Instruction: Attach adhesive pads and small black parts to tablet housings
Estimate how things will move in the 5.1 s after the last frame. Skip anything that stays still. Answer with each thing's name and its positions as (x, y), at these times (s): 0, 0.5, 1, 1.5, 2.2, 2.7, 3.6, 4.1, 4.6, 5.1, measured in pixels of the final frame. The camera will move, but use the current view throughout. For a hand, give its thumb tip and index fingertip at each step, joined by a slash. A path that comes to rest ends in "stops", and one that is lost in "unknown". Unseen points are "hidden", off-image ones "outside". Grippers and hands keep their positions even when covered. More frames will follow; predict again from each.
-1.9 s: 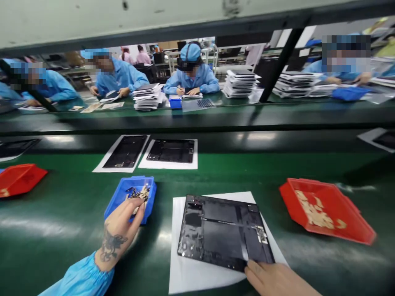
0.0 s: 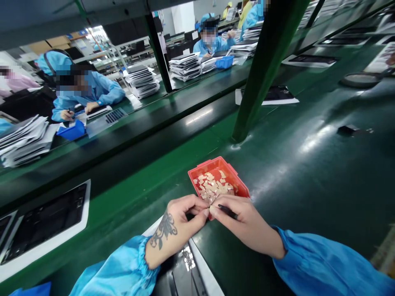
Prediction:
black tweezers: (226, 210) (224, 209) (222, 212) (225, 207) (231, 198) (230, 200) (225, 211) (226, 200) (228, 211) outside
small black flex part with amber adhesive: (210, 207) (206, 208) (207, 212) (207, 210) (211, 201) (207, 203) (208, 208) (185, 212) (111, 259) outside
left hand: (209, 211)/(211, 214) (204, 209)/(209, 214) (205, 216)/(210, 222) (201, 211)/(204, 219) (205, 192)/(213, 190) (206, 201)/(207, 204) (206, 208)/(210, 211) (184, 210)/(185, 207) (102, 263)/(118, 242) outside/(85, 289)
right hand: (212, 208)/(213, 219) (212, 207)/(210, 217) (210, 209)/(211, 218) (214, 204)/(217, 217) (219, 196)/(224, 211) (216, 198)/(216, 205) (215, 209)/(210, 213) (223, 196)/(219, 197) (213, 190)/(198, 197) outside

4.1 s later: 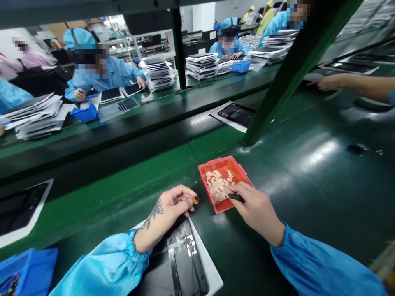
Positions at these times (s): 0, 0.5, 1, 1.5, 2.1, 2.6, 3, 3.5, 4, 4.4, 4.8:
black tweezers: (235, 197) (244, 203) (101, 291) (99, 291) outside (113, 277) (130, 259) (125, 221) (118, 232) (125, 226) (125, 226)
small black flex part with amber adhesive: (196, 201) (127, 232) (94, 264) (100, 260) (95, 264) (93, 261) (91, 258) (111, 254) (103, 265) (111, 256) (108, 260)
left hand: (196, 199)/(195, 197) (119, 234)/(132, 219) (82, 265)/(103, 254) (88, 260)/(106, 251) (91, 263)/(107, 252) (104, 234)/(114, 218) (100, 253)/(110, 248) (82, 293)/(85, 265) (92, 294)/(103, 275) (101, 283)/(110, 265) (101, 281)/(110, 262)
right hand: (232, 193)/(227, 194) (231, 182)/(213, 188) (100, 282)/(74, 278) (105, 295)/(88, 295) (102, 295)/outside unknown

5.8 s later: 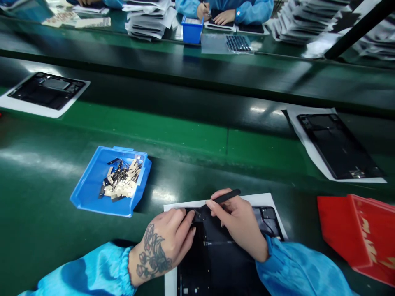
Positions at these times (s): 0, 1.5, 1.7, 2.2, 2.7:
black tweezers: (220, 200) (228, 199) (228, 199) (230, 203) (225, 207)
left hand: (192, 229)/(195, 211) (192, 229)/(195, 212) (192, 230)/(195, 212) (194, 231)/(200, 209) (195, 229)/(203, 211)
right hand: (209, 200)/(211, 200) (214, 199)/(217, 200) (214, 200)/(217, 201) (217, 201)/(218, 204) (211, 207)/(210, 206)

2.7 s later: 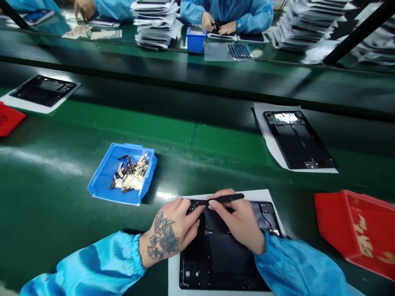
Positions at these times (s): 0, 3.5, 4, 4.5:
black tablet housing on white sheet: (228, 246) (213, 133) (208, 118) (186, 115)
black tablet housing on white sheet: (298, 140) (327, 135) (315, 111) (313, 231)
left hand: (197, 221)/(205, 204) (211, 96)/(214, 101) (216, 92)/(218, 85) unknown
right hand: (212, 200)/(211, 198) (376, 134)/(384, 138) (390, 120)/(385, 111) unknown

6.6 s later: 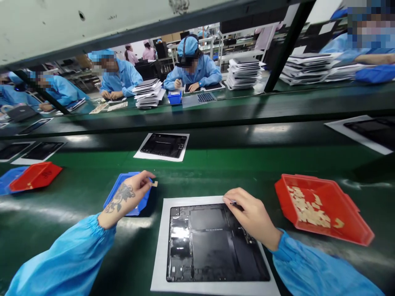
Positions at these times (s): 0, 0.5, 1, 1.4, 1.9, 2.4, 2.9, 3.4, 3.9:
black tweezers: (235, 204) (271, 212) (349, 221) (346, 219) (380, 220) (366, 222) (356, 225) (348, 225) (343, 215)
small black flex part with amber adhesive: (154, 183) (246, 208) (314, 211) (318, 210) (342, 204) (329, 205) (324, 207) (316, 213) (262, 195)
left hand: (153, 182)/(156, 179) (242, 207)/(246, 204) (324, 211)/(313, 209) (324, 208)/(313, 210) (309, 199)/(321, 206) (329, 202)/(328, 204) (329, 205)/(330, 208) (312, 203)/(314, 209) (261, 190)/(259, 181)
right hand: (228, 200)/(223, 203) (249, 211)/(251, 217) (315, 212)/(315, 219) (323, 209)/(323, 220) (353, 205)/(347, 214) (338, 206)/(329, 211) (329, 211)/(321, 216) (328, 215)/(328, 224) (328, 208)/(323, 208)

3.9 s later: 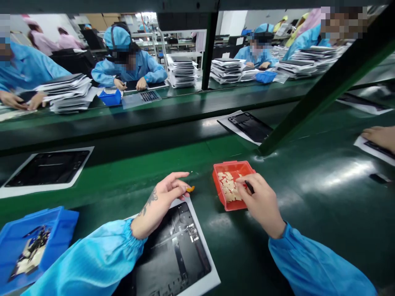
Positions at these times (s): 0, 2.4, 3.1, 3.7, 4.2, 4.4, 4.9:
black tweezers: (248, 185) (162, 225) (133, 200) (135, 203) (136, 207) stops
small black flex part with amber adhesive: (191, 189) (123, 237) (118, 222) (115, 228) (117, 232) stops
left hand: (188, 186)/(189, 176) (86, 255)/(101, 229) (106, 248)/(118, 237) (108, 249)/(120, 238) (110, 252)/(122, 241) stops
right hand: (240, 183)/(237, 184) (142, 219)/(143, 218) (123, 202)/(134, 202) (124, 207)/(133, 207) (126, 213)/(131, 214) (127, 214)/(132, 214) (129, 216)/(130, 217)

